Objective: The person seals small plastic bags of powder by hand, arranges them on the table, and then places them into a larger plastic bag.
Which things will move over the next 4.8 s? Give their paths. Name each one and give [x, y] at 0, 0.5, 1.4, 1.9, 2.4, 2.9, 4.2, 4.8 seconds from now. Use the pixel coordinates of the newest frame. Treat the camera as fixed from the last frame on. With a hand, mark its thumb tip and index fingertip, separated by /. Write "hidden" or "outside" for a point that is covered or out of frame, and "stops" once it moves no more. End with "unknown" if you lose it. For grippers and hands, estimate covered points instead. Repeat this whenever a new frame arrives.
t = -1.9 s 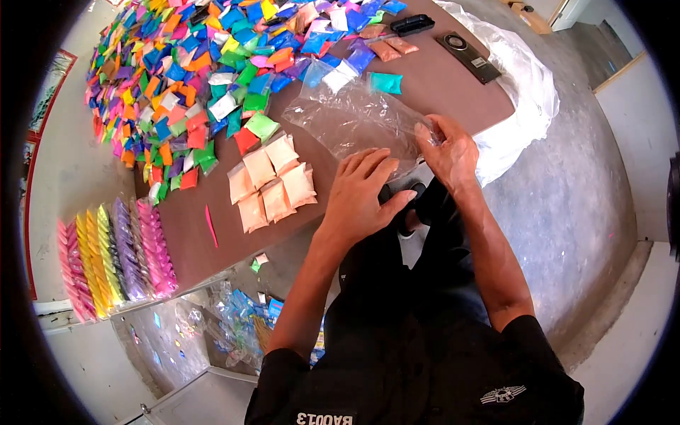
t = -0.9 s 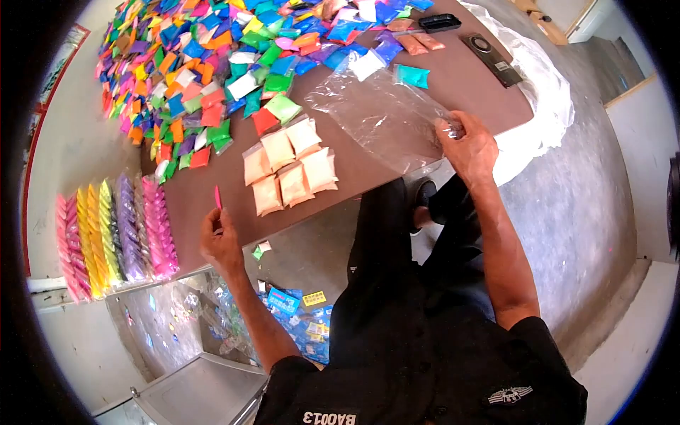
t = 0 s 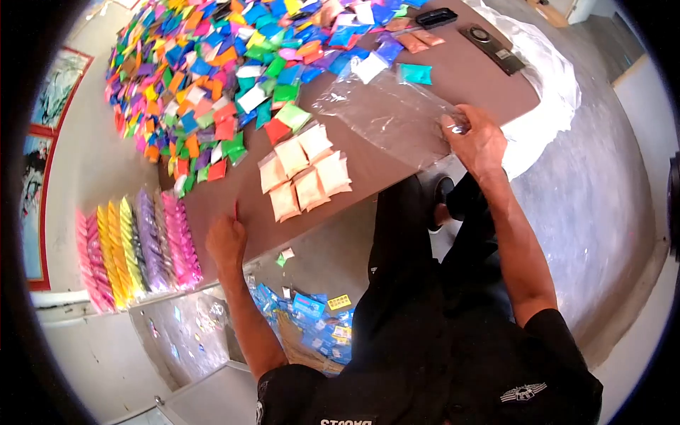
large clear plastic bag: [388, 115] [390, 124] [401, 123] [401, 125] [404, 126] [506, 105] [493, 132] [460, 131]
thin pink plastic tool: [236, 218] [364, 130] [414, 128] [404, 123] [403, 122] [504, 126] [486, 161] [456, 136]
left hand: [235, 222]/[231, 225] [350, 147]/[349, 135] [399, 142]/[394, 145] [387, 135]/[383, 136] [384, 135]/[380, 136] [488, 143]/[485, 146] [463, 169]/[464, 161] [434, 149]/[436, 146]
right hand: [446, 119]/[458, 110] [439, 128]/[458, 110] [442, 131]/[461, 112] [443, 130]/[461, 111] [447, 130]/[464, 110] [580, 141]/[601, 129] [556, 136]/[563, 131] [500, 139]/[521, 114]

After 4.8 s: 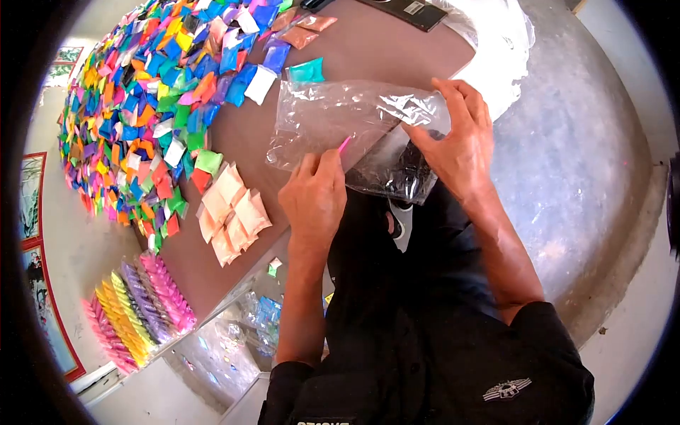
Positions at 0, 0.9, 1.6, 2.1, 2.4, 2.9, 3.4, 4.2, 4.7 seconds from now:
large clear plastic bag: [358, 133] [356, 129] [353, 128] [352, 130] [354, 129] [317, 136] [351, 174] [348, 166] [348, 163]
thin pink plastic tool: [339, 152] [340, 151] [336, 145] [340, 150] [331, 143] [280, 195] [329, 188] [343, 155] [340, 154]
left hand: [334, 163]/[335, 159] [332, 164]/[335, 155] [328, 157]/[330, 152] [332, 163]/[333, 160] [323, 152]/[322, 149] [280, 202]/[276, 194] [323, 200]/[324, 188] [335, 170]/[336, 164] [332, 168]/[331, 165]
right hand: [417, 124]/[437, 83] [367, 160]/[358, 138] [361, 178]/[358, 137] [358, 183]/[358, 138] [356, 192]/[354, 138] [360, 162]/[353, 150] [378, 151]/[365, 157] [365, 158]/[364, 169] [364, 160]/[365, 166]

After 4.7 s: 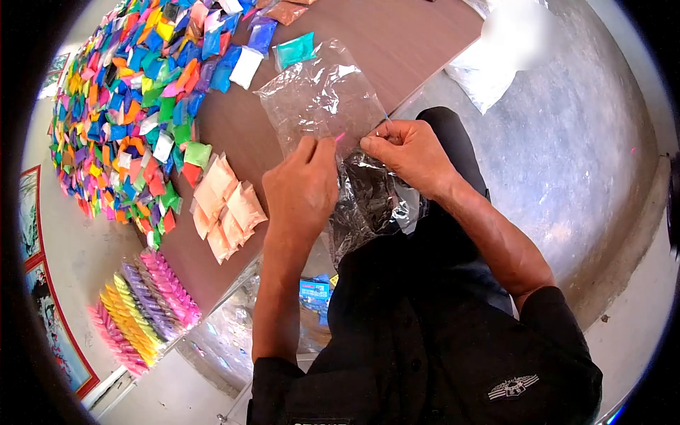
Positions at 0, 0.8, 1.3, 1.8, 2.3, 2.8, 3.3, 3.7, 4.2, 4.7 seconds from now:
large clear plastic bag: [346, 149] [345, 150] [345, 151] [343, 149] [347, 149] [347, 147] [347, 150] [373, 149] [572, 56] [521, 97]
thin pink plastic tool: [337, 140] [339, 131] [338, 137] [335, 126] [341, 119] [343, 126] [349, 128] [310, 131] [181, 244] [198, 246]
left hand: [328, 157]/[327, 154] [326, 147]/[329, 140] [326, 151]/[331, 142] [321, 141]/[325, 133] [334, 126]/[332, 125] [336, 134]/[336, 132] [340, 139]/[341, 135] [303, 140]/[303, 136] [175, 257]/[172, 250] [196, 250]/[192, 247]
right hand: [365, 145]/[366, 151] [366, 143]/[370, 152] [365, 145]/[368, 150] [364, 143]/[368, 149] [363, 142]/[369, 150] [365, 142]/[371, 150] [367, 144]/[370, 153] [400, 128]/[396, 126] [636, 121]/[606, 68] [595, 131]/[572, 122]

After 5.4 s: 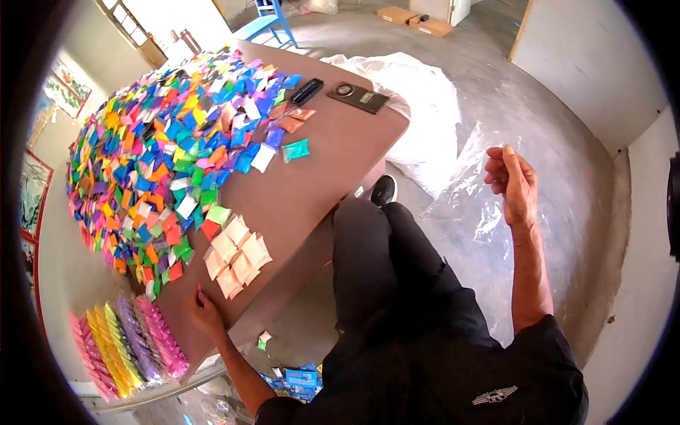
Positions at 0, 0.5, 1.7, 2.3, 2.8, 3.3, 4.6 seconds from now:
large clear plastic bag: [473, 191] [478, 188] [296, 211] [314, 225] [299, 223] [287, 195] [270, 182]
left hand: [200, 293]/[195, 288] [198, 294]/[195, 290] [240, 240]/[237, 230] [296, 218]/[283, 195] [289, 186]/[274, 169] [285, 169]/[263, 153] [295, 216]/[289, 204]
right hand: [508, 147]/[488, 154] [518, 143]/[490, 151] [295, 245]/[301, 241] [350, 215]/[357, 186] [342, 232]/[342, 212] [334, 187]/[331, 192] [323, 160]/[324, 163]

